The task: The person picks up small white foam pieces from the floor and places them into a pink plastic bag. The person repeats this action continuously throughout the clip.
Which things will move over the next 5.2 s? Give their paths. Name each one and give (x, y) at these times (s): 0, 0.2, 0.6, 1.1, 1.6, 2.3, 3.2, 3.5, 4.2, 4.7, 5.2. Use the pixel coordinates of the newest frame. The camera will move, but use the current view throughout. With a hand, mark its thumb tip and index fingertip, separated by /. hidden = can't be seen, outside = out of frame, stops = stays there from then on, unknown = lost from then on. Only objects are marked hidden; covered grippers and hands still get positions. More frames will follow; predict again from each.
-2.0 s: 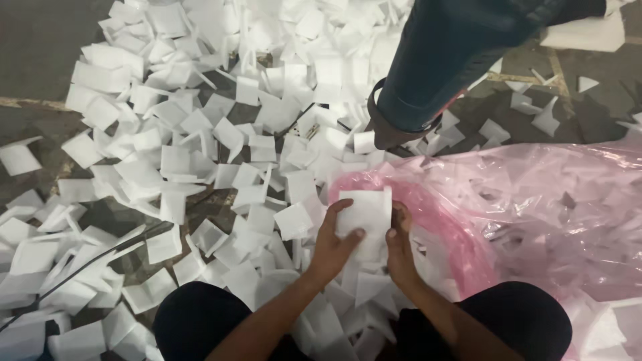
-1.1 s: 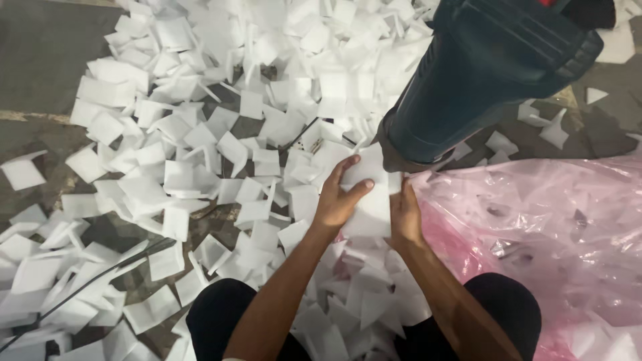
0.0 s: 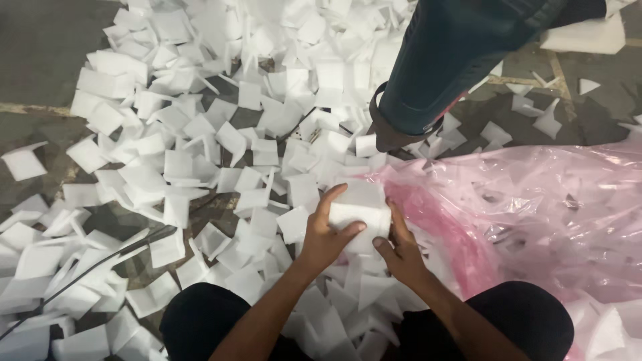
white foam rectangle: (358, 216) (355, 217) (360, 174) (364, 165) (360, 209) hidden hidden hidden hidden hidden hidden
white foam triangle: (387, 217) (385, 217) (389, 185) (389, 179) (384, 207) hidden hidden hidden hidden hidden hidden
white foam rectangle: hidden hidden hidden hidden hidden hidden (362, 222) (371, 228) (363, 217) (359, 190) (361, 213)
white foam triangle: hidden hidden hidden hidden hidden hidden (409, 213) (401, 218) (389, 192) (385, 178) (386, 210)
left hand: (364, 226)/(346, 187) (361, 212)/(346, 183) (363, 166)/(346, 147) (368, 156)/(352, 138) (360, 205)/(351, 185) (299, 229)/(295, 205) (359, 231)/(354, 203) (368, 240)/(360, 205) (367, 212)/(356, 185) (364, 186)/(352, 159) (373, 243)/(360, 198)
right hand: (377, 238)/(390, 199) (381, 230)/(383, 198) (399, 181)/(381, 173) (401, 177)/(385, 160) (379, 225)/(378, 212) (459, 199)/(458, 190) (409, 212)/(411, 196) (407, 219)/(408, 207) (405, 205)/(378, 198) (395, 179)/(373, 171) (383, 240)/(391, 201)

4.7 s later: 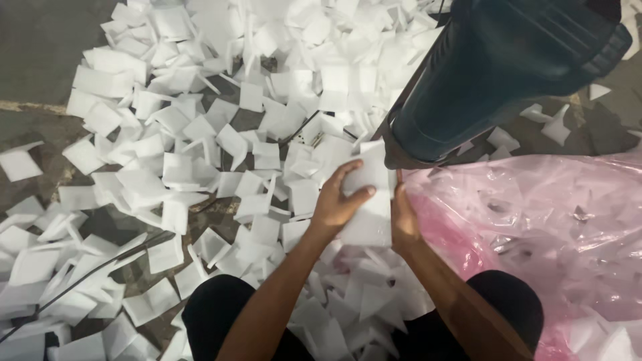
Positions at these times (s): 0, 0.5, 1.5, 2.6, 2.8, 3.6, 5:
white foam rectangle: (367, 196) (370, 221) (368, 207) (362, 222) (384, 215) hidden hidden
white foam triangle: (393, 183) (395, 217) (398, 212) (385, 220) (403, 210) hidden hidden
left hand: (373, 191)/(360, 163) (381, 253)/(370, 205) (373, 198)/(356, 169) (370, 219)/(354, 190) (354, 218)/(338, 191) (350, 263)/(347, 247) (370, 289)/(380, 265)
right hand: (405, 184)/(381, 175) (391, 249)/(400, 207) (411, 209)/(386, 196) (379, 238)/(391, 201) (422, 219)/(422, 192) (376, 254)/(375, 242) (415, 245)/(407, 223)

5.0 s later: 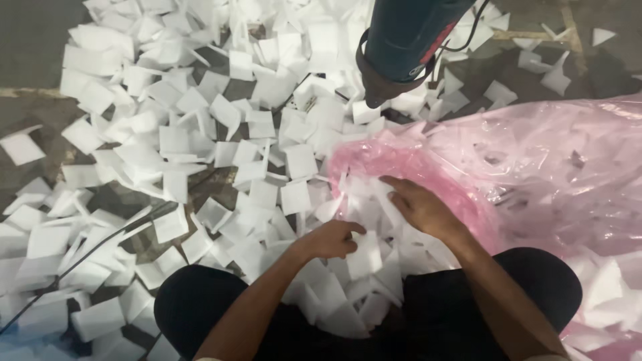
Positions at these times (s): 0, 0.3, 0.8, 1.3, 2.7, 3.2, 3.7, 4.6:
white foam rectangle: (363, 255) (364, 198) (349, 179) (344, 194) (341, 188) (343, 185) (338, 173) (337, 163)
white foam triangle: (386, 204) (398, 180) (390, 178) (372, 178) (365, 177) (370, 179) (370, 175) (361, 161)
left hand: (352, 245)/(362, 223) (348, 215)/(340, 175) (346, 203)/(336, 183) (353, 203)/(335, 169) (352, 219)/(337, 171) (347, 210)/(327, 160) (343, 168)/(324, 141) (342, 161)/(325, 133)
right hand: (391, 197)/(382, 177) (403, 175)/(398, 161) (397, 177)/(400, 161) (380, 197)/(377, 165) (361, 216)/(373, 174) (362, 213)/(377, 172) (380, 176)/(364, 162) (364, 179)/(370, 147)

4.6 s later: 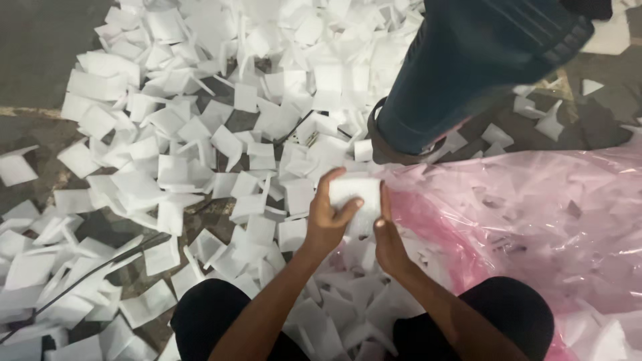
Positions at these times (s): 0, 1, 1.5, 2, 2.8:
white foam triangle: hidden hidden hidden (401, 224) (388, 219)
left hand: (360, 201)/(344, 172) (292, 228)/(292, 213) (298, 239)/(299, 234) (338, 232)/(342, 212) (364, 245)/(351, 212)
right hand: (381, 219)/(385, 186) (414, 213)/(422, 190) (361, 265)/(357, 236) (409, 222)/(407, 201) (394, 234)/(375, 221)

